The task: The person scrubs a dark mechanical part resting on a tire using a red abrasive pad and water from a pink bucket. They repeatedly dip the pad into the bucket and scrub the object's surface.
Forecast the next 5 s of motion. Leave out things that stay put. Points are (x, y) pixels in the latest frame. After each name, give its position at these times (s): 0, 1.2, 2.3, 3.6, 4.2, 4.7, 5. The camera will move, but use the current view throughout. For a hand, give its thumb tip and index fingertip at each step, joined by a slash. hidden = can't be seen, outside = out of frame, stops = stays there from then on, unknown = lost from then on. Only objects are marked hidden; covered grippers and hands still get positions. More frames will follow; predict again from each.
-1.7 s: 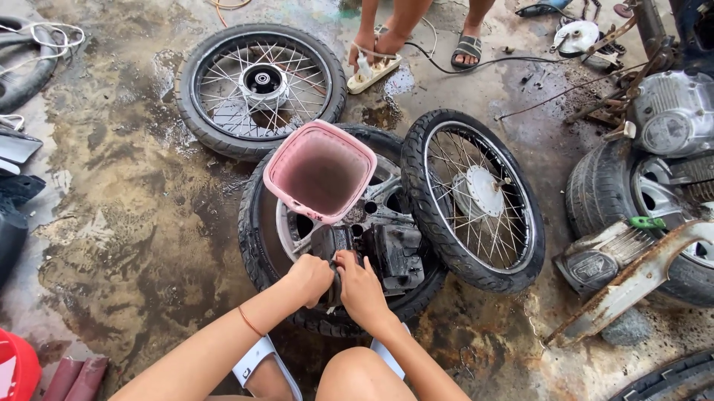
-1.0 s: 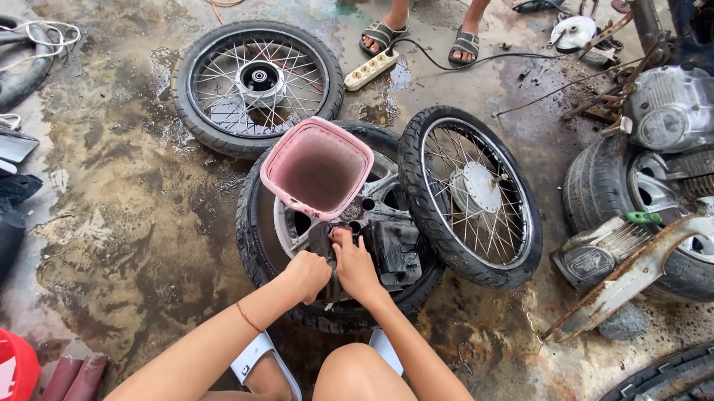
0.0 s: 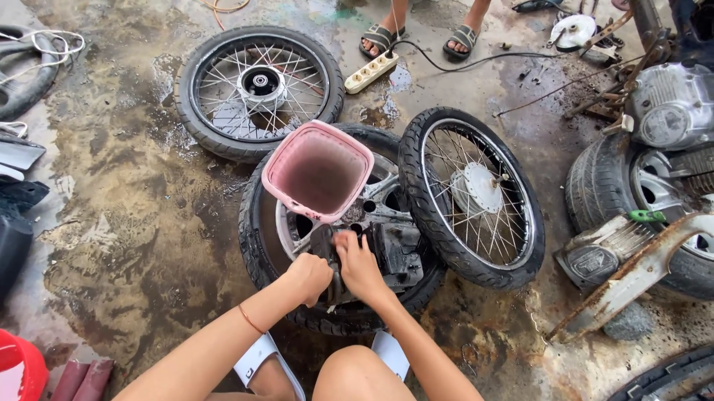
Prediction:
red abrasive pad: (340, 239) (337, 255) (337, 231) (340, 248) (346, 259) (345, 261) (336, 226)
right hand: (339, 245)/(337, 240) (338, 265)/(336, 257) (334, 240)/(333, 231) (341, 258)/(340, 247) (345, 274)/(343, 263) (347, 272)/(343, 266) (336, 237)/(335, 230)

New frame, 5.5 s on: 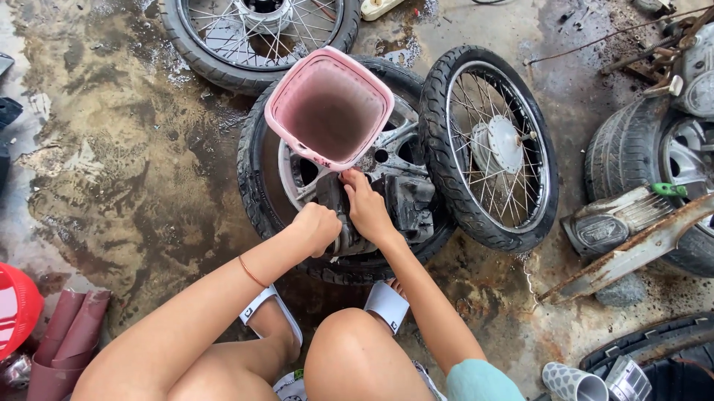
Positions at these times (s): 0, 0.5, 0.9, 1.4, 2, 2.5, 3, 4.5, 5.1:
red abrasive pad: (346, 176) (348, 176) (351, 205) (353, 210) (359, 213) (359, 227) (356, 238) (348, 216) (353, 230)
left hand: (320, 238)/(318, 234) (321, 238)/(318, 235) (321, 242)/(319, 237) (321, 241)/(319, 237) (320, 241)/(317, 236) (318, 246)/(318, 235) (314, 254)/(322, 236) stops
right hand: (347, 186)/(345, 175) (347, 186)/(345, 173) (351, 219)/(350, 201) (353, 225)/(351, 204) (368, 224)/(359, 210) (355, 250)/(359, 229) (361, 258)/(358, 236) (348, 230)/(347, 214) (354, 248)/(354, 230)

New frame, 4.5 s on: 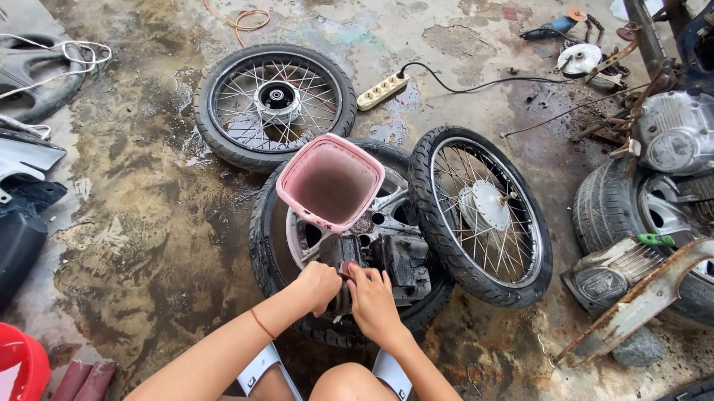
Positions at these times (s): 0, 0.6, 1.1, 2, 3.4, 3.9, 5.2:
red abrasive pad: (349, 270) (354, 283) (355, 294) (348, 271) (346, 246) stops
right hand: (350, 283)/(348, 268) (356, 300)/(356, 283) (356, 310)/(353, 295) (351, 286)/(347, 278) (344, 264)/(345, 251) (346, 259)/(345, 247) (350, 261)/(344, 248)

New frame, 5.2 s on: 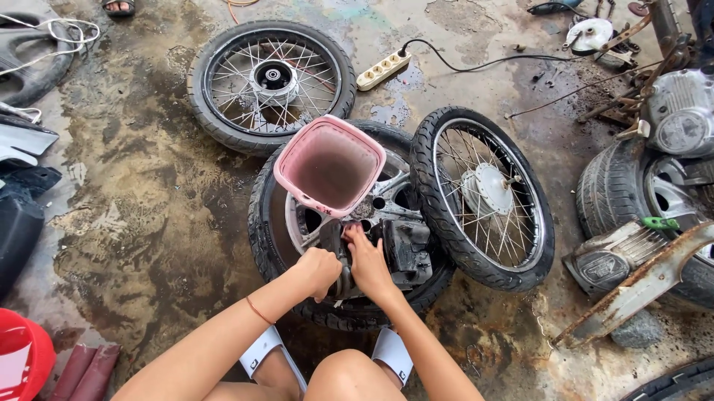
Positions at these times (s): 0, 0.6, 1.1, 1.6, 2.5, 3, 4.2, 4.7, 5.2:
red abrasive pad: (349, 228) (348, 220) (348, 221) (360, 188) (348, 245) (347, 246) (346, 232) (350, 253) (349, 246)
right hand: (351, 247)/(345, 234) (346, 228)/(344, 219) (347, 230)/(344, 222) (360, 201)/(359, 187) (354, 260)/(351, 242) (352, 263)/(345, 249) (345, 247)/(346, 240) (350, 267)/(348, 260) (348, 263)/(347, 257)

